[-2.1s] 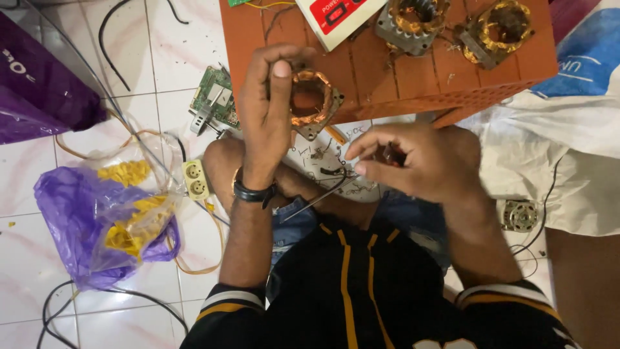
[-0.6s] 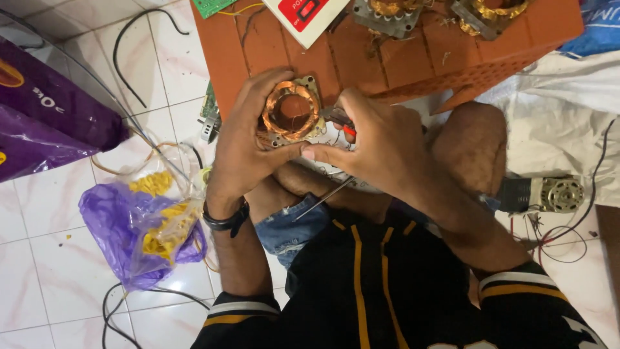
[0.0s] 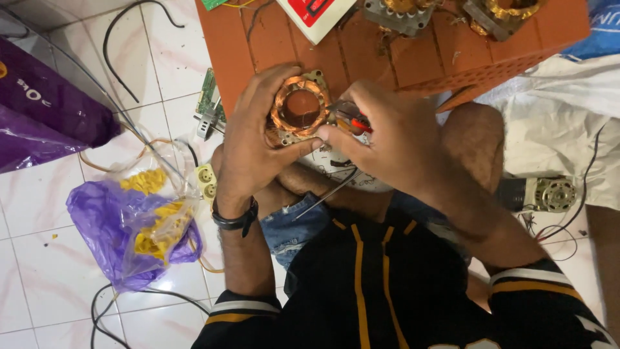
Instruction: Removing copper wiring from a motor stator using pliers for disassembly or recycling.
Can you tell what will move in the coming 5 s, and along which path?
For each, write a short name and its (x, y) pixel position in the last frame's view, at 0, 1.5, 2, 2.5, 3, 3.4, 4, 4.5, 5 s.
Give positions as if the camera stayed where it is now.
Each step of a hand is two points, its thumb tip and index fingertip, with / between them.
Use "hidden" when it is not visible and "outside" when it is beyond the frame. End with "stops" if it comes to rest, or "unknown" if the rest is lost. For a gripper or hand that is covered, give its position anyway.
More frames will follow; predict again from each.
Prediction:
copper-wound motor stator: (300, 107) (306, 97) (303, 96) (307, 94) (308, 91) (307, 89) (306, 96) (309, 95) (312, 93)
red-handled pliers: (358, 123) (334, 96) (335, 89) (404, 111) (373, 118) (363, 113) (353, 118) (351, 121) (351, 124)
left hand: (321, 148)/(297, 70) (327, 139)/(300, 66) (328, 135)/(299, 66) (330, 133)/(295, 57) (327, 110)/(320, 98) (320, 102)/(314, 108) (321, 109)/(317, 111) (324, 108)/(317, 106) (325, 103)/(321, 105)
right hand: (325, 129)/(346, 111) (330, 83)/(327, 80) (329, 74)/(324, 72) (379, 128)/(393, 92) (353, 132)/(362, 116) (320, 140)/(362, 105) (314, 134)/(351, 105) (314, 128)/(353, 105) (319, 130)/(356, 110)

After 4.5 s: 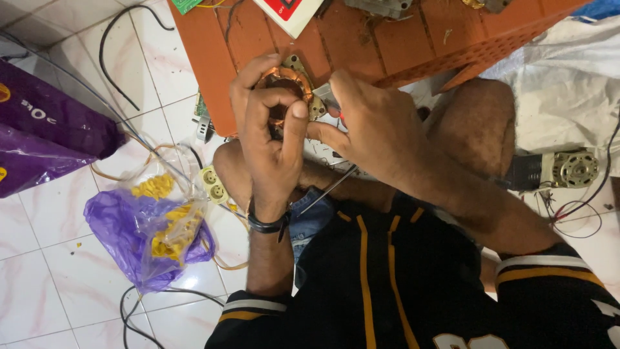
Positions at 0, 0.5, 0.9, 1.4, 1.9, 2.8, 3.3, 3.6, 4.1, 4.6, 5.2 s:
copper-wound motor stator: (288, 92) (290, 90) (294, 94) (296, 96) (295, 96) (295, 97) (295, 96) (294, 96) (295, 97) stops
red-handled pliers: (338, 112) (340, 115) (347, 112) (347, 109) (347, 109) (353, 116) (362, 92) (352, 89) (361, 95) (360, 94) (368, 87)
left hand: (305, 105)/(298, 103) (305, 99)/(301, 101) (305, 105)/(304, 107) (303, 106)/(283, 70) (303, 111)/(282, 70) (300, 111)/(280, 71) (302, 110)/(282, 66) (302, 110)/(278, 66) (303, 110)/(280, 66) (305, 112)/(284, 67) (306, 111)/(289, 64)
right hand: (301, 125)/(338, 96) (308, 125)/(343, 100) (307, 136)/(351, 105) (305, 139)/(346, 101) (306, 139)/(346, 99) (315, 145)/(345, 105) (333, 115)/(334, 86) (329, 107)/(336, 94) (331, 110)/(335, 90) (334, 110)/(338, 93) (337, 97)/(341, 91)

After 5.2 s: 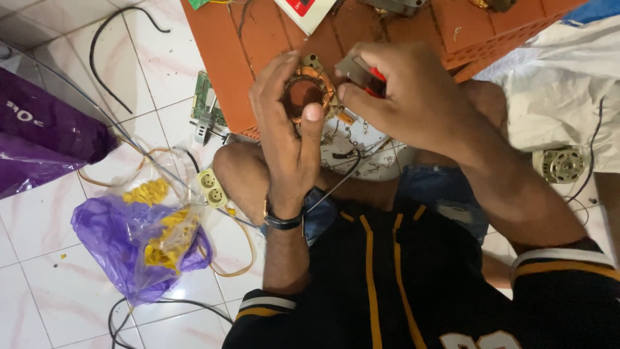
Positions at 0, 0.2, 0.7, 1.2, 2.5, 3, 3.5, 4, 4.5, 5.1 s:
copper-wound motor stator: (307, 93) (308, 93) (304, 93) (307, 92) (315, 92) (307, 87) (295, 97) (295, 96) (247, 91) (244, 82)
red-handled pliers: (374, 81) (371, 86) (360, 88) (374, 88) (382, 90) (397, 113) (410, 107) (382, 124) (343, 107) (316, 67)
left hand: (315, 105)/(296, 60) (314, 104)/(294, 61) (310, 103)/(292, 61) (312, 105)/(295, 62) (347, 121)/(315, 54) (323, 126)/(303, 31) (308, 140)/(274, 30) (344, 148)/(288, 46) (182, 73)/(222, 38) (224, 70)/(216, 49)
right hand: (344, 92)/(347, 87) (340, 104)/(354, 92) (340, 79)/(345, 81) (353, 100)/(354, 89) (360, 106)/(367, 114) (367, 107)/(362, 115) (363, 137)/(369, 111) (341, 120)/(337, 57) (291, 128)/(293, 72) (274, 135)/(321, 64)

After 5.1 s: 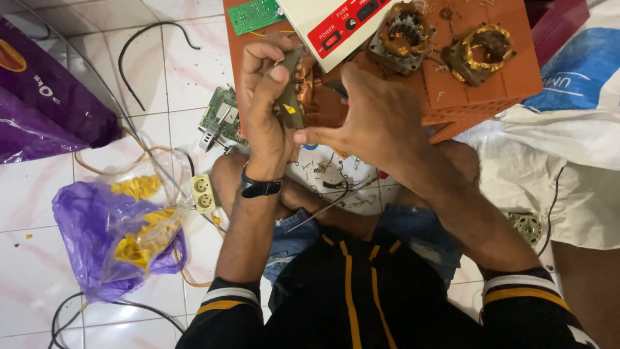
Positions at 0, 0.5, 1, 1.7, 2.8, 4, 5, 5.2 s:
copper-wound motor stator: (294, 87) (295, 95) (289, 95) (289, 96) (290, 99) (294, 98) stops
red-handled pliers: (345, 95) (335, 91) (330, 91) (324, 91) (327, 94) (330, 91) (332, 95) (334, 92)
left hand: (283, 75)/(280, 58) (274, 80)/(272, 73) (260, 84)/(262, 77) (263, 88)/(260, 81) (265, 93)/(261, 86) (274, 87)/(269, 81) (284, 90)/(277, 82) (284, 91)/(278, 83)
right hand: (296, 142)/(348, 94) (294, 145)/(339, 89) (290, 147)/(335, 93) (291, 148)/(337, 95) (296, 150)/(335, 89) (303, 152)/(342, 91) (306, 150)/(347, 92) (306, 150)/(347, 91)

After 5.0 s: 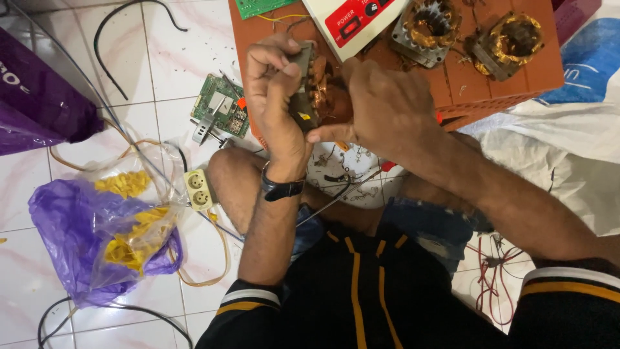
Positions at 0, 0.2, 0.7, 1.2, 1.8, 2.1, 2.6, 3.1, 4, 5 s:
copper-wound motor stator: (309, 89) (309, 88) (310, 89) (314, 85) (312, 87) (304, 85) (299, 89) (291, 90) (289, 91) (299, 98)
red-handled pliers: (342, 83) (345, 81) (368, 94) (361, 77) (362, 82) (393, 93) (378, 94) (376, 97) (363, 139) (375, 144)
left hand: (293, 77)/(286, 68) (294, 79)/(288, 69) (293, 82)/(285, 73) (304, 77)/(295, 69) (296, 80)/(289, 71) (275, 77)/(273, 71) (262, 81)/(266, 76) (251, 75)/(260, 74) (250, 77)/(261, 76) (261, 89)/(266, 83)
right hand: (313, 143)/(357, 80) (314, 143)/(358, 79) (341, 127)/(362, 99) (342, 77)/(361, 90) (336, 89)/(347, 91) (352, 75)/(355, 73) (336, 82)/(339, 80) (336, 90)/(339, 88) (339, 109)/(340, 112) (353, 103)/(342, 110)

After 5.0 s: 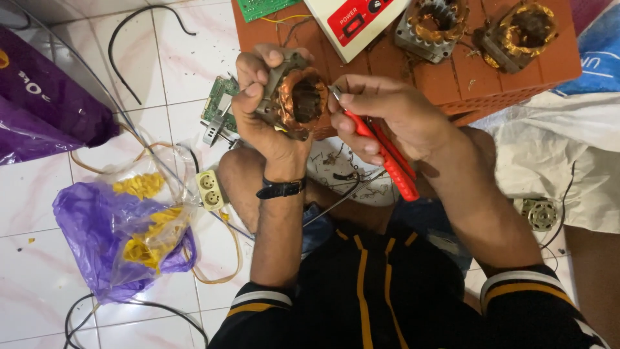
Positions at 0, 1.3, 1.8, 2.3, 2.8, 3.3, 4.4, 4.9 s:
copper-wound motor stator: (295, 97) (280, 83) (288, 86) (291, 88) (296, 91) (295, 91) (295, 91) (291, 89)
red-handled pliers: (373, 141) (361, 95) (356, 97) (354, 99) (357, 103) (363, 98) (353, 91) (350, 90)
left hand: (257, 90)/(262, 83) (241, 61)/(291, 39) (255, 71)/(284, 51) (259, 72)/(289, 51) (268, 76)/(300, 56) (267, 81)/(290, 60) (303, 89)/(293, 60) (296, 87)/(283, 57)
right hand: (349, 100)/(339, 108) (340, 114)/(331, 91) (311, 144)/(358, 85) (311, 138)/(353, 83) (316, 136)/(357, 90) (319, 137)/(370, 87) (342, 100)/(365, 75) (346, 103)/(366, 82)

